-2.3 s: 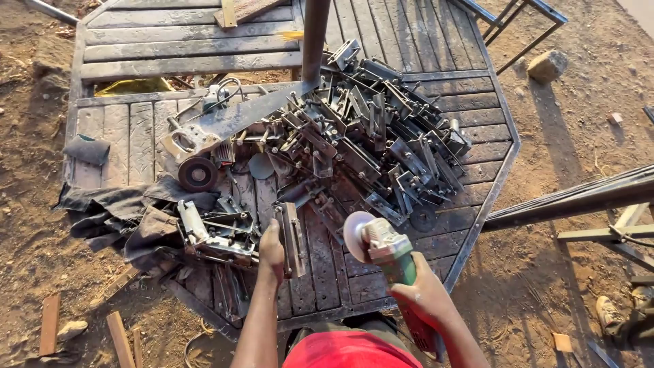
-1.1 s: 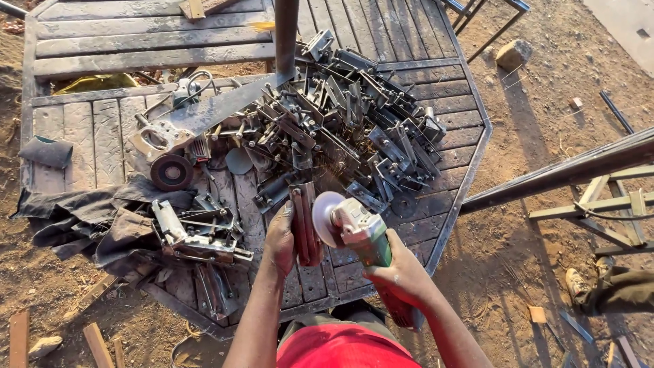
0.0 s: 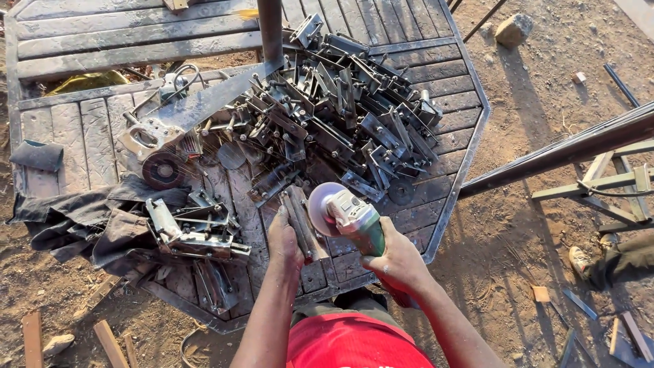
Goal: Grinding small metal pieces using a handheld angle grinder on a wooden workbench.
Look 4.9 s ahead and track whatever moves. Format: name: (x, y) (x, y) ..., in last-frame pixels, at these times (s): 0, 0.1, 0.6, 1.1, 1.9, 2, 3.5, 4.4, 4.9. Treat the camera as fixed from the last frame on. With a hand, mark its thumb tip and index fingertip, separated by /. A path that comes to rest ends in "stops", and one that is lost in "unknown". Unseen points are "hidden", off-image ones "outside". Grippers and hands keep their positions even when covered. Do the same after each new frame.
green angle grinder: (364, 229) (364, 227) (363, 227) (364, 229) (361, 227) (359, 228) (369, 217) (381, 235) (386, 243)
steel angle bracket with bolts: (304, 224) (304, 223) (307, 224) (300, 224) (303, 225) (302, 225) (310, 255) (278, 252) (279, 254)
left hand: (288, 203)/(295, 204) (285, 201)/(294, 204) (290, 204)/(297, 210) (280, 205)/(290, 206) (286, 205)/(296, 206) (286, 204)/(297, 205) (305, 225)/(310, 239) (280, 267)/(273, 273) (285, 239)/(285, 242)
right hand: (360, 261)/(371, 228) (361, 258)/(371, 227) (360, 256)/(369, 226) (360, 258)/(369, 226) (357, 258)/(365, 224) (357, 259)/(364, 225) (368, 247)/(379, 217) (375, 263)/(386, 237) (380, 270)/(392, 248)

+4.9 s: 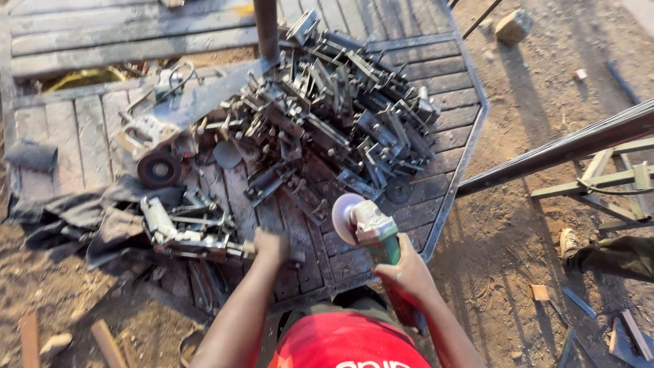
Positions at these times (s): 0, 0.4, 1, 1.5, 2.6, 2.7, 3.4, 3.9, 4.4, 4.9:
green angle grinder: (381, 242) (394, 244) (368, 236) (361, 234) (354, 262) (354, 266) (372, 260) (368, 244) stops
steel angle bracket with bolts: (276, 254) (286, 244) (295, 248) (310, 267) (293, 226) (289, 224) (261, 214) (300, 234) stops
left hand: (281, 239)/(282, 242) (303, 225)/(285, 247) (280, 228)/(303, 242) (298, 230)/(318, 254) (258, 224)/(272, 207) (254, 217)/(273, 196) (231, 202)/(264, 199) (288, 203)/(298, 224) (289, 205)/(297, 224) (292, 200)/(304, 220)
right hand: (374, 269)/(387, 247) (386, 269)/(398, 247) (362, 269)/(378, 239) (359, 268)/(372, 233) (358, 297)/(364, 258) (358, 299)/(362, 259) (367, 296)/(377, 266) (362, 273)/(368, 242) (363, 287)/(366, 257) (367, 284)/(371, 251)

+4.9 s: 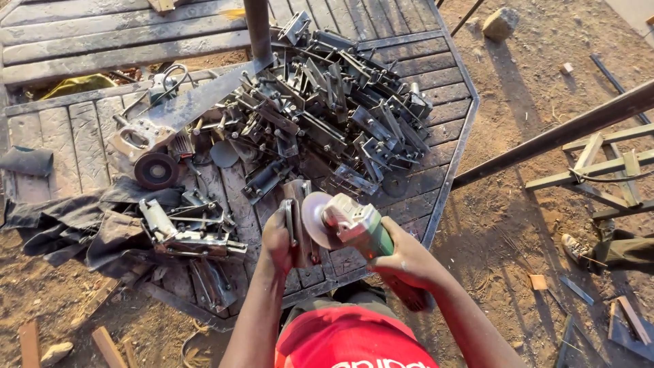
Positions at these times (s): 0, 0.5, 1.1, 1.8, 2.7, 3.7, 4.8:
green angle grinder: (367, 233) (359, 236) (361, 235) (366, 230) (370, 229) (377, 239) (378, 225)
steel angle bracket with bolts: (300, 223) (293, 222) (284, 215) (275, 197) (269, 196) (280, 183) (306, 246)
left hand: (290, 192)/(303, 210) (286, 203)/(294, 208) (271, 196)/(279, 199) (256, 176)/(269, 180) (262, 189)/(266, 195) (266, 183)/(270, 177) (298, 209)/(314, 236)
right hand: (367, 271)/(369, 240) (359, 268)/(362, 233) (360, 265)/(364, 230) (366, 261)/(371, 228) (370, 261)/(375, 229) (374, 276)/(376, 245) (374, 258)/(384, 224)

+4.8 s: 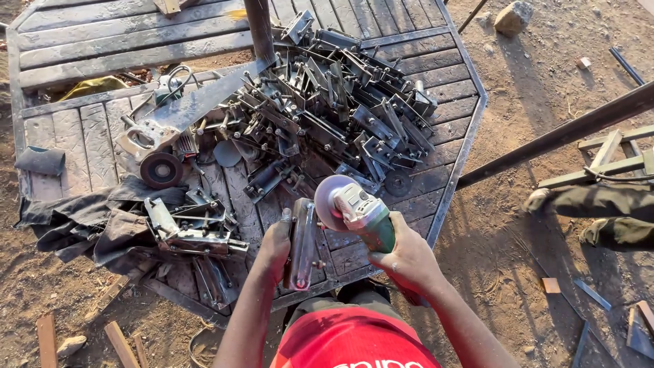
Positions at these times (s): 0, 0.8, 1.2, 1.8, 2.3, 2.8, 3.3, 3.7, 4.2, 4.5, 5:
green angle grinder: (373, 223) (383, 220) (388, 221) (402, 234) (401, 241) (373, 232) (366, 239) (368, 249) (378, 256) (394, 254) (401, 254)
steel angle bracket with bolts: (301, 244) (297, 249) (295, 239) (281, 235) (294, 241) (306, 236) (313, 227) (308, 214) (286, 218) (287, 247) (302, 239)
left hand: (293, 207)/(309, 233) (290, 209)/(300, 239) (285, 201)/(294, 233) (296, 251)/(296, 258) (308, 239)/(293, 224) (276, 210)/(316, 231) (272, 203)/(319, 217) (274, 199)/(303, 194) (276, 219)/(278, 219) (301, 255)/(293, 269) (307, 256)/(294, 247)
right hand: (368, 256)/(379, 222) (382, 256)/(393, 218) (382, 253)/(397, 220) (396, 262)/(406, 235) (395, 269)/(408, 249) (370, 263)/(384, 233) (363, 271)/(376, 236) (369, 280)/(381, 247) (379, 286)/(391, 257) (388, 286)/(405, 253) (396, 283)/(411, 262)

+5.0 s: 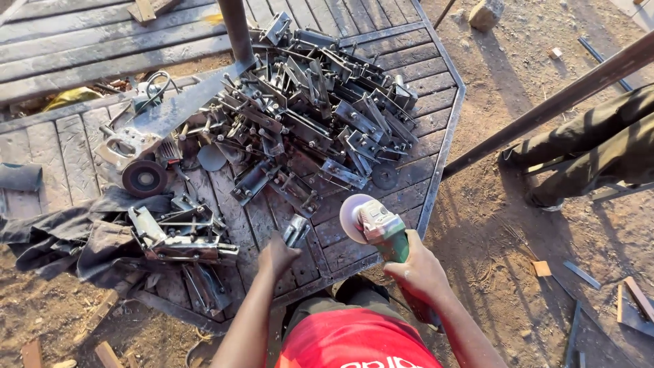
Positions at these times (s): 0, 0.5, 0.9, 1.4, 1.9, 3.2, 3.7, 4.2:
green angle grinder: (389, 239) (358, 221) (358, 222) (361, 221) (370, 207) (402, 200) (433, 217) (413, 183)
steel angle bracket with bolts: (292, 236) (291, 227) (296, 224) (306, 228) (298, 241) (184, 197) stops
steel angle bracket with bolts: (294, 192) (294, 192) (294, 192) (294, 192) (294, 192) (294, 192) (290, 182) (295, 224)
left hand: (298, 252)/(284, 244) (273, 211)/(293, 220) (275, 213)/(294, 211) (284, 214)/(296, 209) (282, 218)/(302, 228) (249, 195)/(249, 196) (296, 190)/(281, 193) (271, 223)/(274, 233)
right hand: (386, 268)/(400, 247) (355, 251)/(367, 222) (355, 252)/(368, 221) (356, 253)/(371, 223) (364, 238)/(379, 208) (391, 213)/(397, 197) (426, 232)/(428, 224) (415, 203)/(412, 190)

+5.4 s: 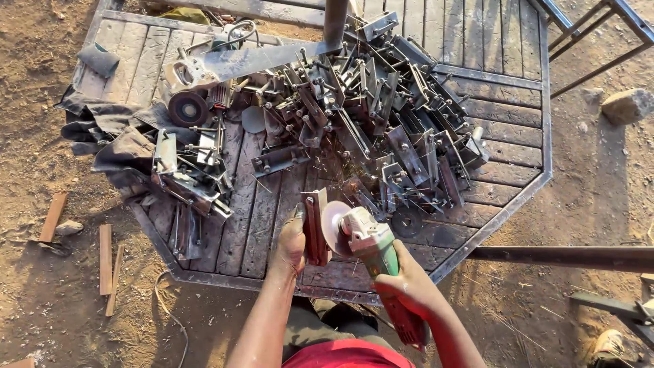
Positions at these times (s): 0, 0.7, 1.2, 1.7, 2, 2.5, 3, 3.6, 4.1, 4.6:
green angle grinder: (378, 254) (392, 253) (393, 251) (395, 257) (394, 260) (396, 258) (385, 257) (382, 260) (387, 250) (376, 254)
steel angle bracket with bolts: (316, 227) (325, 218) (328, 220) (326, 222) (321, 223) (321, 224) (320, 235) (314, 233) (318, 239) (308, 236)
left hand: (311, 215)/(326, 215) (316, 208)/(336, 209) (320, 207)/(341, 206) (317, 209)/(340, 215) (310, 215)/(333, 214) (303, 201)/(318, 208) (308, 212)/(319, 217) (303, 209)/(314, 216) (300, 214)/(316, 221) (286, 213)/(303, 217)
right hand: (376, 281)/(375, 249) (390, 283)/(388, 240) (396, 280)/(391, 237) (397, 286)/(388, 250) (394, 290)/(388, 251) (394, 290)/(395, 255) (378, 288)/(390, 258) (377, 291)/(387, 259) (386, 282)/(393, 250) (375, 287)/(383, 253)

